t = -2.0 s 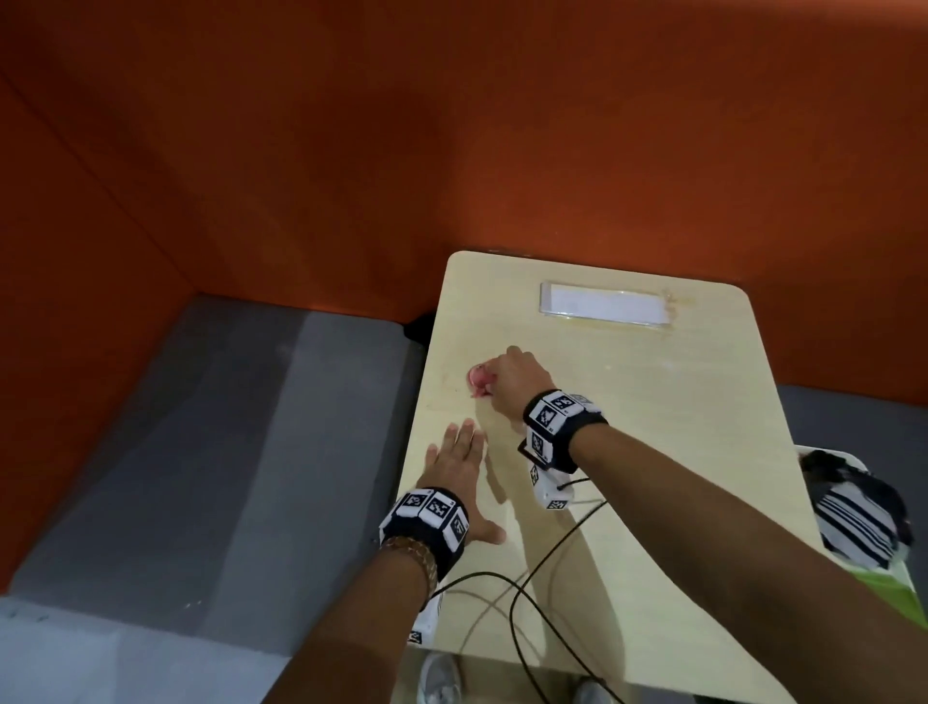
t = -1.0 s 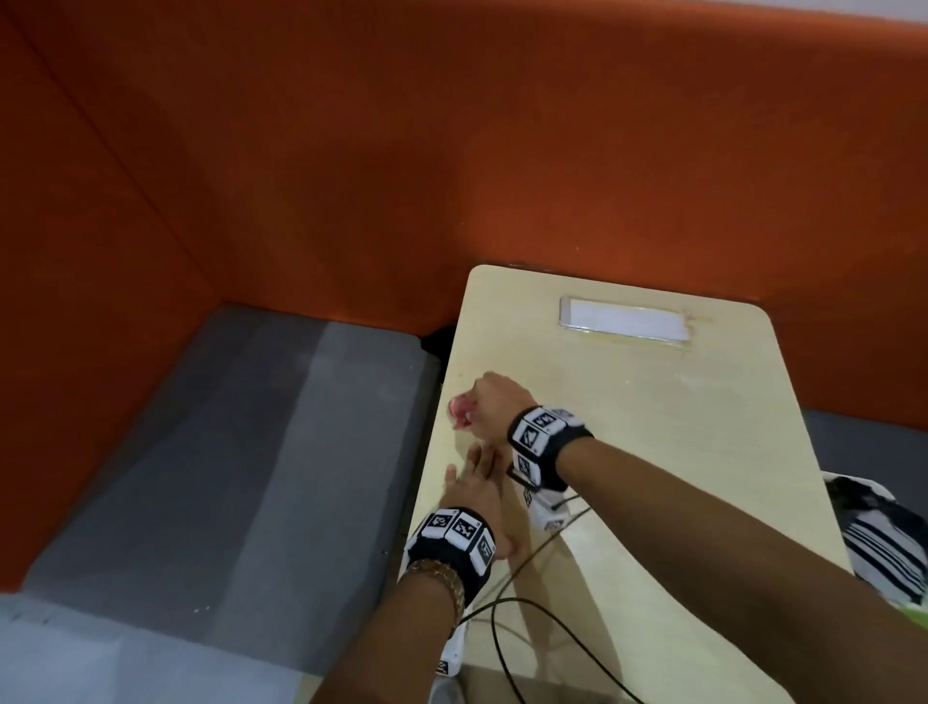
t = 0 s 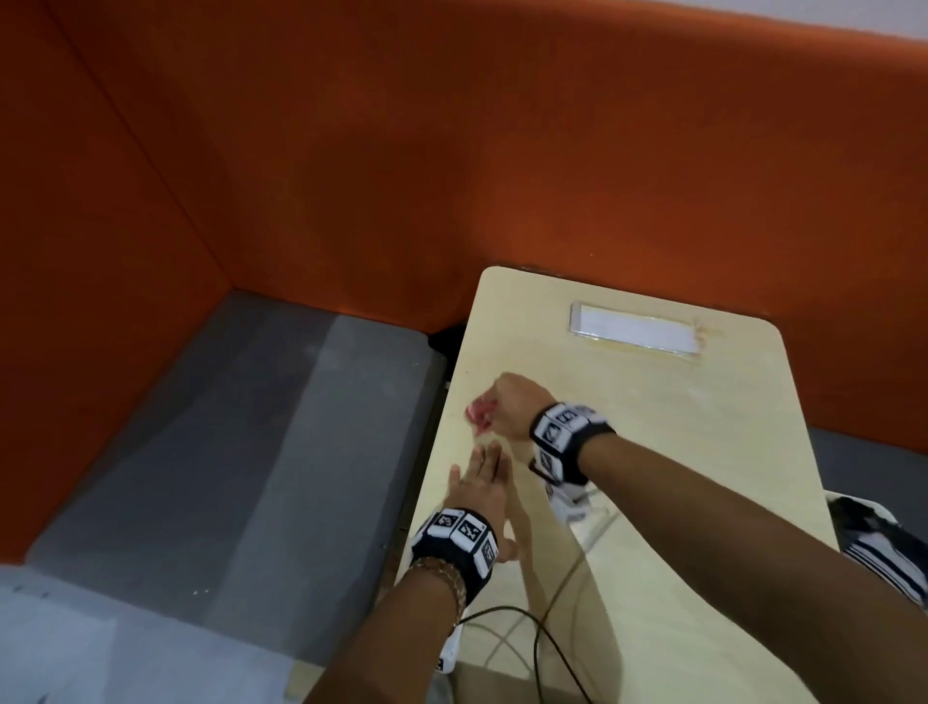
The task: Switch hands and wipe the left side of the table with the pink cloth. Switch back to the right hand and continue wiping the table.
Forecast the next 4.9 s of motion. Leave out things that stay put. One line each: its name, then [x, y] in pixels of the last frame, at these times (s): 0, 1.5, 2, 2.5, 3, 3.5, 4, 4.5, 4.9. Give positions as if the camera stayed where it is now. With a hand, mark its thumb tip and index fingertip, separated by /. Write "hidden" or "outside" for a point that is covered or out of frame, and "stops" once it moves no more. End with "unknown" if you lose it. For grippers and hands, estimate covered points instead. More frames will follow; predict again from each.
pink cloth: [480, 415] [459, 433] [510, 473] [525, 469] [531, 472] [555, 432] [577, 422] [585, 410] [587, 426]
left hand: [519, 550]/[503, 448] [491, 544]/[487, 500] [500, 478]/[490, 431] [497, 464]/[482, 474] [468, 498]/[477, 468] [510, 478]/[507, 416] [481, 420]/[494, 414] [596, 453]/[547, 409] [546, 439]/[541, 407]
right hand: [489, 424]/[495, 428] [472, 447]/[458, 456] [506, 446]/[494, 452] [532, 463]/[543, 441] [552, 470]/[544, 444] [559, 392]/[559, 396] [605, 364]/[602, 374] [608, 351]/[600, 352] [614, 380]/[611, 362]

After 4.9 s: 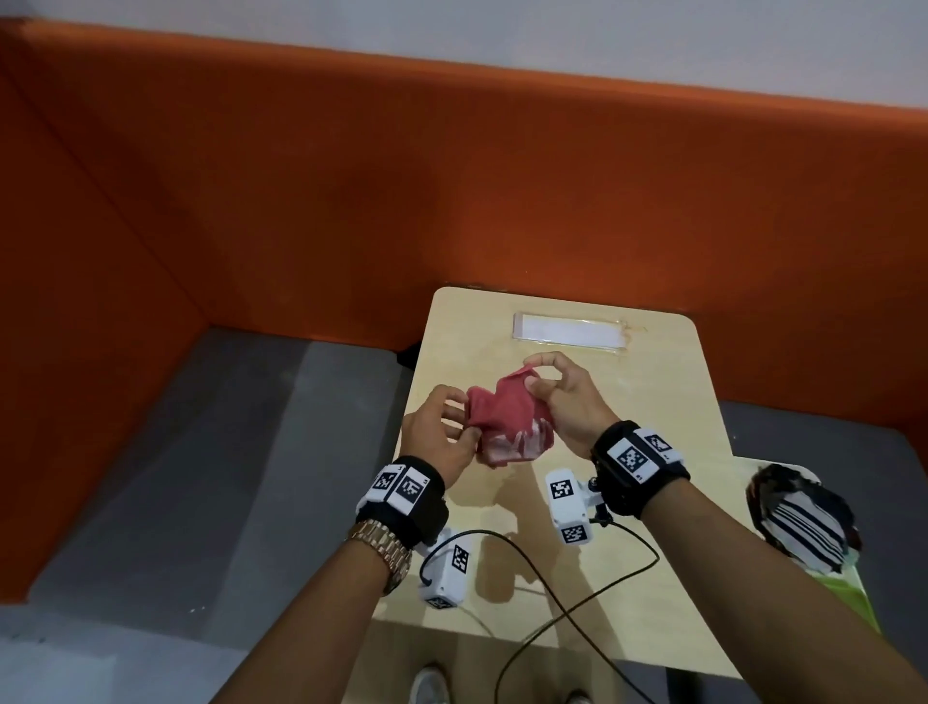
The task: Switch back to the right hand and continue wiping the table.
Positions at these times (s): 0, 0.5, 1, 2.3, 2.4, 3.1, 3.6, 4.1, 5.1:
pink cloth: [509, 418] [490, 414] [482, 417] [471, 370] [451, 393] [418, 372] [434, 399] [439, 413] [450, 438]
left hand: [477, 431]/[470, 406] [509, 436]/[484, 406] [505, 433]/[482, 374] [439, 498]/[429, 466] [435, 509]/[432, 463] [432, 538]/[435, 474] [428, 540]/[433, 474] [430, 545]/[433, 474] [431, 520]/[422, 471]
right hand: [529, 379]/[526, 365] [516, 400]/[506, 380] [493, 443]/[486, 393] [470, 386]/[468, 366] [458, 395]/[451, 392] [425, 383]/[418, 390] [444, 399]/[450, 409] [452, 424]/[445, 433] [455, 446]/[452, 456]

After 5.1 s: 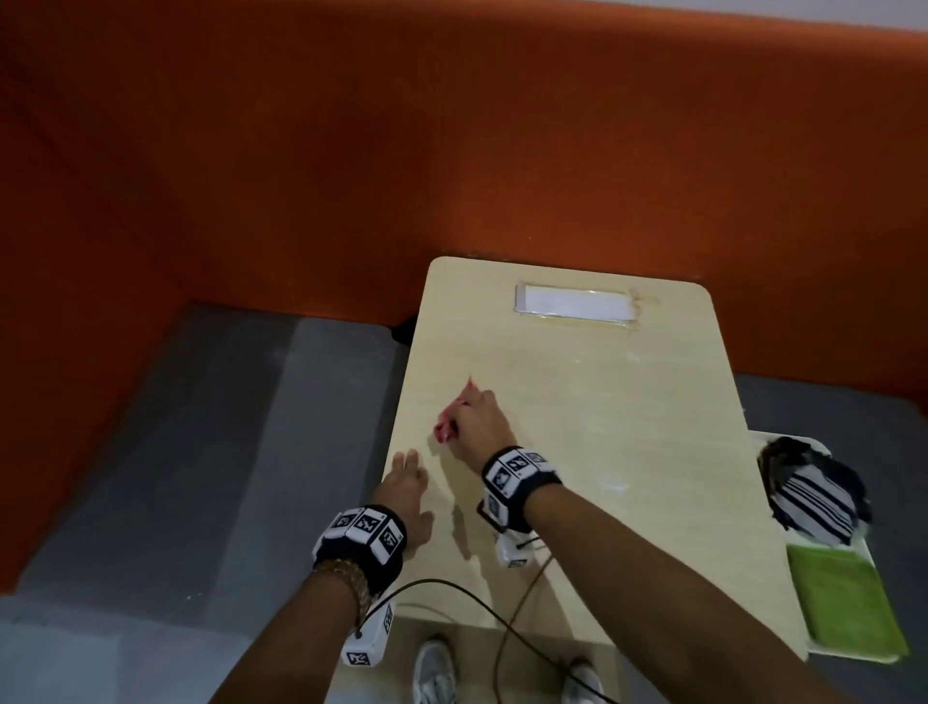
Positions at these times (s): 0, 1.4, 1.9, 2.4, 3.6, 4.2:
pink cloth: [450, 420] [548, 483] [673, 494] [626, 454] [681, 613] [637, 514]
left hand: [432, 507]/[421, 456] [467, 509]/[469, 440] [480, 523]/[471, 443] [492, 535]/[475, 451] [572, 598]/[574, 514] [502, 560]/[511, 576]
right hand: [456, 429]/[453, 438] [554, 496]/[553, 482] [675, 512]/[671, 501] [632, 458]/[628, 468] [694, 645]/[671, 628] [636, 532]/[622, 529]

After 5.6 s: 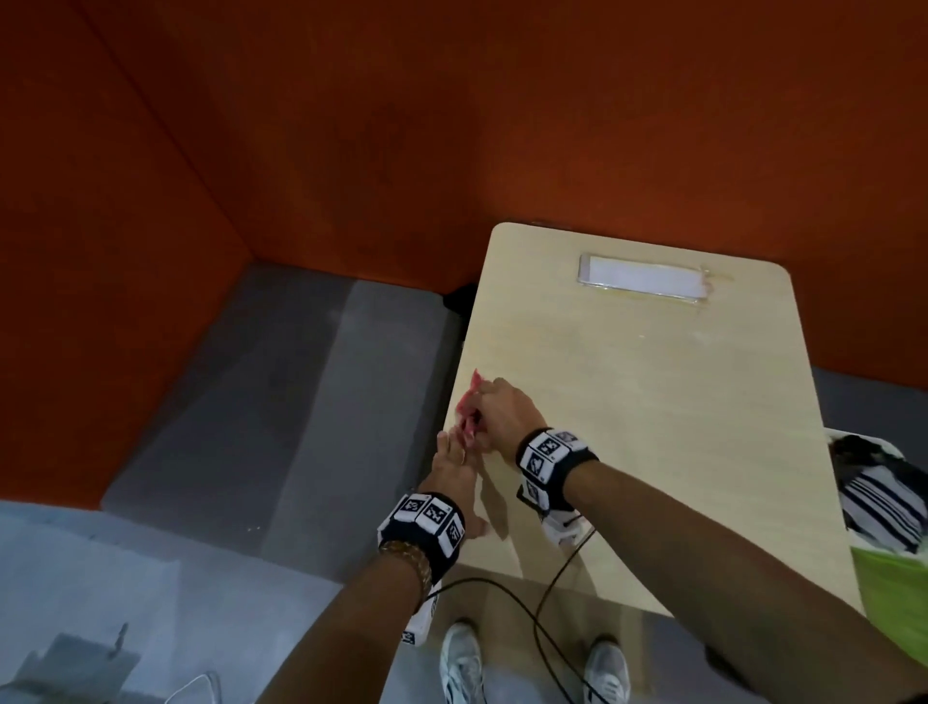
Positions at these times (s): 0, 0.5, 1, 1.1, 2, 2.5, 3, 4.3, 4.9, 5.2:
pink cloth: [468, 409] [497, 393] [493, 362] [511, 340] [682, 329] [673, 341] [782, 357] [559, 342] [606, 365] [555, 383]
left hand: [490, 527]/[471, 434] [480, 522]/[468, 436] [504, 494]/[488, 422] [520, 486]/[513, 408] [584, 467]/[588, 392] [581, 467]/[587, 396] [581, 468]/[587, 397] [578, 461]/[577, 402] [501, 484]/[509, 415] [502, 485]/[508, 416]
right hand: [478, 429]/[468, 424] [505, 406]/[496, 409] [503, 368]/[497, 377] [519, 340]/[516, 344] [691, 337]/[676, 341] [681, 348]/[668, 358] [794, 367]/[777, 371] [569, 356]/[561, 366] [608, 383]/[606, 379] [563, 402]/[553, 399]

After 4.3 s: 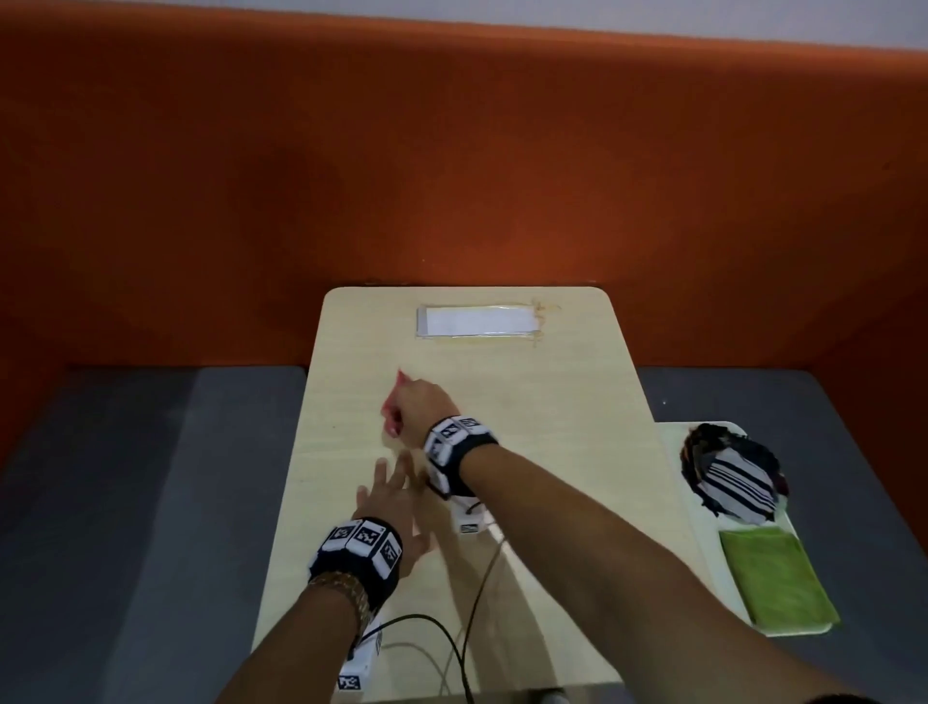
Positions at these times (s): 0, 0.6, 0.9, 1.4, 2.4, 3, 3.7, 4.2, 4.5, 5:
pink cloth: [392, 409] [443, 423] [394, 455] [578, 446] [311, 456] [303, 448] [317, 444] [315, 441] [341, 517] [309, 535]
left hand: [430, 535]/[425, 467] [348, 586]/[351, 502] [350, 588]/[352, 502] [348, 591]/[350, 503] [326, 619]/[341, 535] [319, 626]/[337, 537] [324, 629]/[339, 539] [321, 630]/[340, 541] [317, 644]/[338, 551] [274, 597]/[263, 592]
right hand: [404, 423]/[399, 434] [447, 442]/[447, 438] [404, 474]/[396, 472] [584, 464]/[571, 463] [319, 471]/[317, 472] [320, 460]/[314, 455] [330, 459]/[328, 469] [323, 457]/[320, 465] [359, 547]/[346, 531] [322, 567]/[313, 558]

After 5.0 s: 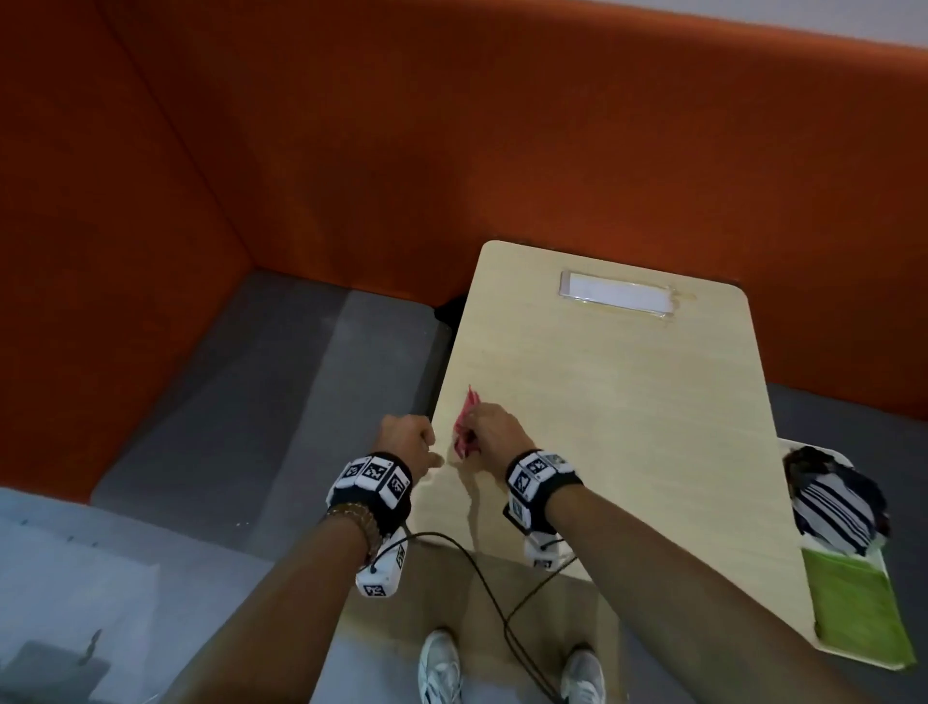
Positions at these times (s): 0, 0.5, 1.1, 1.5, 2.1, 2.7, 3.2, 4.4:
pink cloth: [465, 424] [461, 477] [701, 520] [490, 480] [707, 476] [787, 563] [617, 556] [441, 412]
left hand: [439, 459]/[434, 452] [430, 472]/[450, 440] [467, 477]/[484, 444] [432, 487]/[453, 443] [459, 504]/[465, 454] [494, 512]/[506, 463] [455, 503]/[477, 456] [400, 463]/[419, 408]
right hand: [473, 450]/[464, 443] [468, 496]/[464, 473] [698, 540]/[686, 522] [495, 506]/[502, 486] [713, 496]/[694, 495] [787, 595]/[771, 580] [626, 575]/[608, 570] [441, 426]/[439, 428]

